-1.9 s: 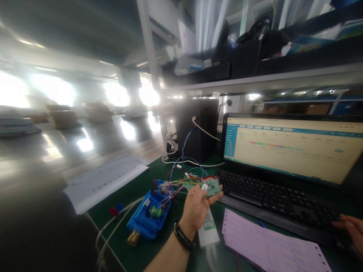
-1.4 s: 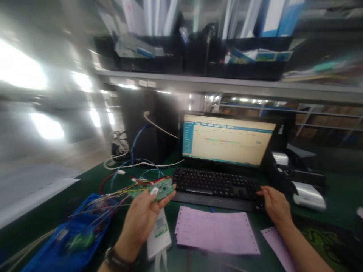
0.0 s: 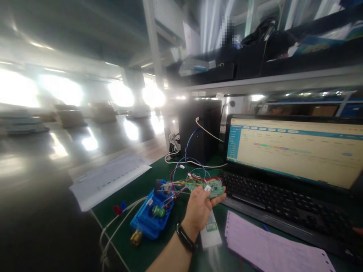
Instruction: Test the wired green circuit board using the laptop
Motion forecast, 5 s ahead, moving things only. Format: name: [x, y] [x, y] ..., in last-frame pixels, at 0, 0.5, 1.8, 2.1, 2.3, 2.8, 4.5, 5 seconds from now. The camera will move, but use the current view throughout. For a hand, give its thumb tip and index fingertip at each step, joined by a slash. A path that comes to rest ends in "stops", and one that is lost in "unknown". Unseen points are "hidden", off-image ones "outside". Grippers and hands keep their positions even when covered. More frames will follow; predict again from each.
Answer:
left hand: [210, 191]/[216, 185] [212, 187]/[218, 184] [210, 190]/[216, 186] [212, 187]/[218, 184] [212, 186]/[217, 184] [212, 186]/[217, 184] [218, 192]/[219, 187] [218, 193]/[217, 188]

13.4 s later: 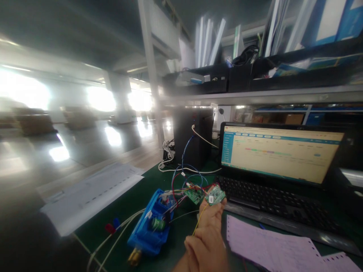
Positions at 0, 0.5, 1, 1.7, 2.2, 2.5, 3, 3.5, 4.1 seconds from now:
thin yellow wire: [198, 221] [199, 220] [198, 221] [199, 220] [198, 221] [198, 221] [198, 220] [200, 212] [199, 210]
right hand: [193, 246]/[189, 242] [195, 244]/[191, 241] [195, 243]/[191, 241] [196, 242]/[193, 241] [196, 243]/[192, 241] [195, 245]/[190, 241] [194, 243]/[191, 238] [199, 234]/[196, 230] [203, 229]/[201, 225]

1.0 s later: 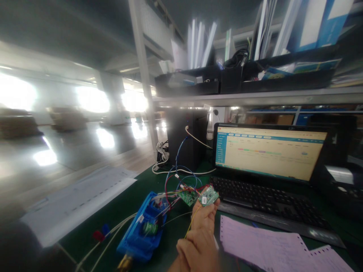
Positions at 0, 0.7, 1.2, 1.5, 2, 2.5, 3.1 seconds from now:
thin yellow wire: [190, 224] [191, 222] [190, 224] [190, 224] [191, 223] [192, 214] [191, 212]
right hand: [186, 247]/[183, 244] [187, 245]/[185, 245] [187, 246]/[183, 244] [187, 249]/[182, 244] [186, 246]/[183, 241] [191, 237]/[188, 233] [195, 231]/[193, 228]

